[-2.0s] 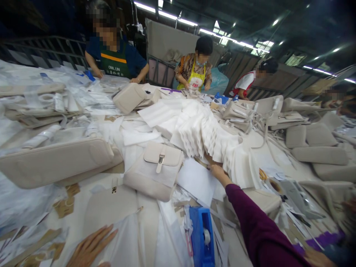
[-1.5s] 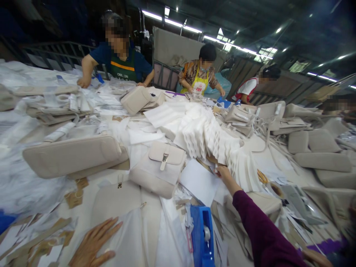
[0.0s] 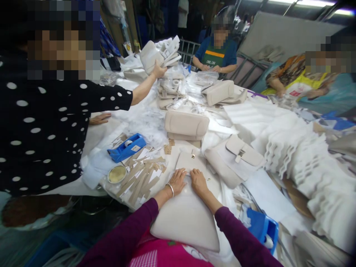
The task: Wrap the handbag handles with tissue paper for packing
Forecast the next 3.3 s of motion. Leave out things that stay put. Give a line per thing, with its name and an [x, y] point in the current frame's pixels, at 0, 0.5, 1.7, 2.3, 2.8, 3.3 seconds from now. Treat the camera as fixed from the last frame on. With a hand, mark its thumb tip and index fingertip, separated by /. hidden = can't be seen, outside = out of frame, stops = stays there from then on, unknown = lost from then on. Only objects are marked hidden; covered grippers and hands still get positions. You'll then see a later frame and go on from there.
beige handbag with turn lock: [186, 208] [186, 208] [186, 208] [186, 206] [187, 212] [186, 220]
right hand: [192, 177]/[190, 176] [188, 178]/[189, 177] [188, 178]/[188, 177] [196, 156]/[196, 154] [191, 170]/[193, 170] [189, 189]/[191, 193]

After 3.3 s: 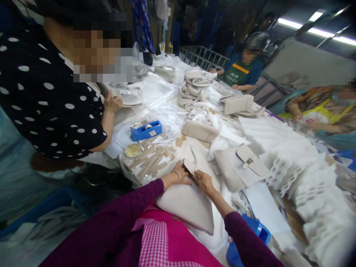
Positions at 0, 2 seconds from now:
beige handbag with turn lock: [188, 199] [185, 210]
right hand: [195, 176]/[196, 180] [188, 189]/[189, 191]

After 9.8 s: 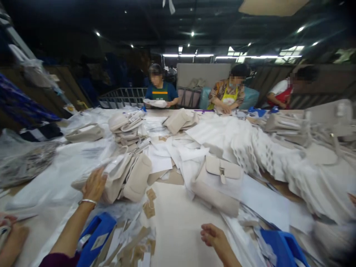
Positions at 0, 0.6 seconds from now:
right hand: [204, 234]/[202, 229] [244, 188]/[245, 183]

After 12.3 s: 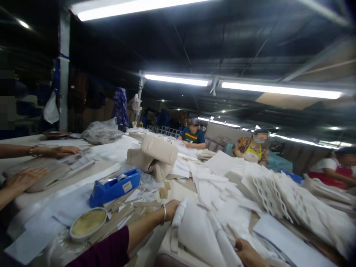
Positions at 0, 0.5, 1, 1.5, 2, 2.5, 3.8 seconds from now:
beige handbag with buckle flap: [197, 248] outside outside outside outside outside outside
white wrapping sheet: [197, 234] [199, 232] [200, 233] [204, 232] [200, 228] [197, 223] [206, 233]
left hand: [186, 216]/[188, 217] [187, 223]/[191, 220] unknown
right hand: [231, 255]/[223, 251] [224, 243]/[221, 241] [227, 237]/[224, 233] [224, 228]/[223, 227] [214, 222]/[208, 206] [191, 244]/[197, 255] [246, 252]/[242, 246]

